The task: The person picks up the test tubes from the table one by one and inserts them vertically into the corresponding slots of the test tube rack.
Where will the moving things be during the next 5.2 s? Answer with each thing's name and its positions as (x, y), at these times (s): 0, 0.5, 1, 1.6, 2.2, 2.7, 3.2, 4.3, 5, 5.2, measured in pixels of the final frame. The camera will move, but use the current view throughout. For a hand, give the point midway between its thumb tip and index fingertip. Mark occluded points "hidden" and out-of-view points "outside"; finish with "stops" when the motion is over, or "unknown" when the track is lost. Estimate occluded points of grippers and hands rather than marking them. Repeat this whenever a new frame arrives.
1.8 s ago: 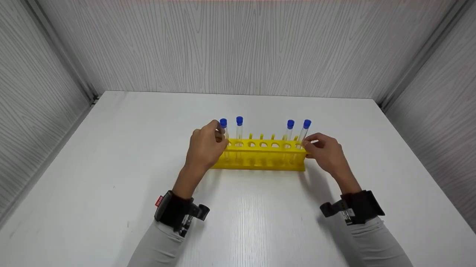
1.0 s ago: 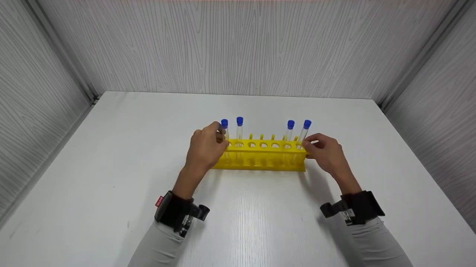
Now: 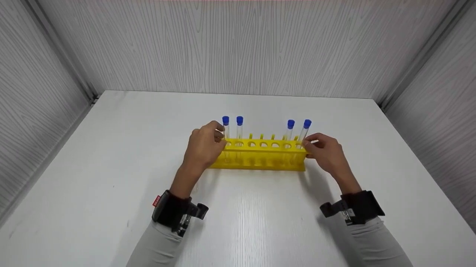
left hand: (221, 132) (208, 121) (195, 124) (196, 147) (196, 154) (195, 155) (195, 154) (194, 154) (191, 152) (191, 151)

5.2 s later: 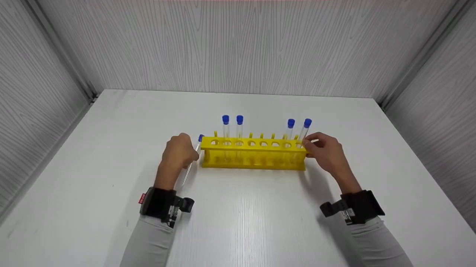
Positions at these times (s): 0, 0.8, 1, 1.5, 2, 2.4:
clear test tube with blue cap: (192, 161) (193, 145) (194, 144) (201, 138) (204, 130) (205, 123)
left hand: (191, 150) (192, 137) (193, 135) (200, 127) (203, 117) (202, 114)

